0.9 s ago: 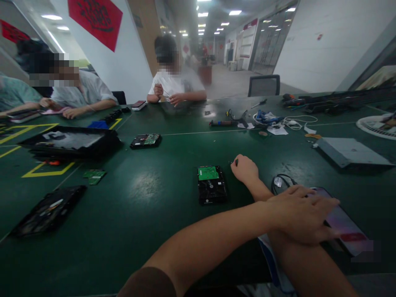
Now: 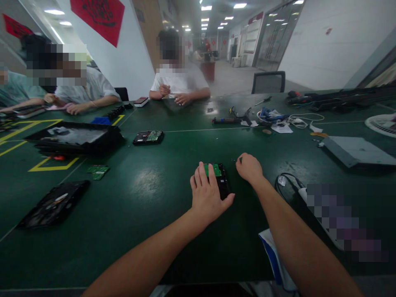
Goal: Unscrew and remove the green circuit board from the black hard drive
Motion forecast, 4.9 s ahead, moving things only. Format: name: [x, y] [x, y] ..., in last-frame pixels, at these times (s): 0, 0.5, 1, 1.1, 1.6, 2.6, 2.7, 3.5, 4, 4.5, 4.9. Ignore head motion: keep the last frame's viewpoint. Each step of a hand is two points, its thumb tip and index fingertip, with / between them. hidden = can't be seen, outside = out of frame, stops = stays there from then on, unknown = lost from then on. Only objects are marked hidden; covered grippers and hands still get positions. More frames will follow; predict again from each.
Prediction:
black and yellow screwdriver: [240, 161] [240, 162] [237, 164] [236, 163] [233, 164] [229, 165] [228, 166] stops
left hand: [231, 193]/[212, 164] [229, 196]/[213, 165] [210, 171]/[205, 159] [207, 167]/[207, 160] [209, 168]/[209, 162] [209, 175]/[211, 163] [210, 176]/[212, 165] [210, 177]/[212, 165] [210, 177]/[213, 166] stops
right hand: [239, 159]/[240, 160] [235, 162]/[235, 164] [230, 165]/[230, 165] [229, 165]/[228, 165] [225, 166]/[224, 165] [220, 166]/[219, 167] [220, 167]/[218, 167] stops

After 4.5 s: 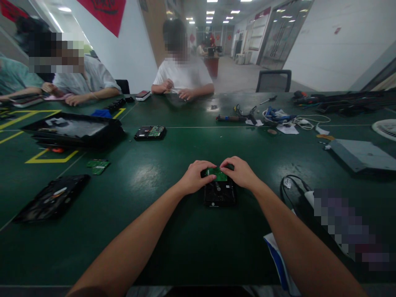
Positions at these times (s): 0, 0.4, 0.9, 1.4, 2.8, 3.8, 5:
black and yellow screwdriver: [231, 167] [231, 166] [231, 166] [235, 164] [232, 166] [234, 168] [251, 161]
right hand: [222, 168]/[221, 168] [222, 168]/[222, 169] [223, 167]/[222, 168] [225, 163]/[226, 164] [222, 166]/[223, 166] [229, 171]/[225, 168] [244, 153]/[246, 146]

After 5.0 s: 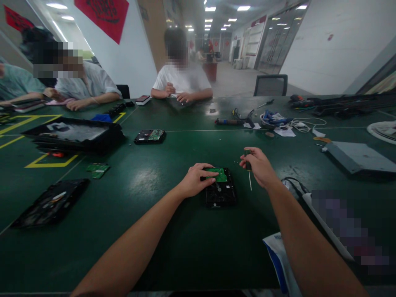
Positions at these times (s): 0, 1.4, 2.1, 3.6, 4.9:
black and yellow screwdriver: [249, 164] [236, 153] [234, 154] stops
left hand: [214, 180]/[219, 174] [214, 180]/[216, 166] [214, 180]/[217, 166] [214, 180]/[218, 172] [214, 180]/[213, 179]
right hand: [242, 156]/[244, 149] [232, 158]/[242, 141] [231, 159]/[238, 142] [229, 160]/[234, 143] [230, 160]/[233, 143]

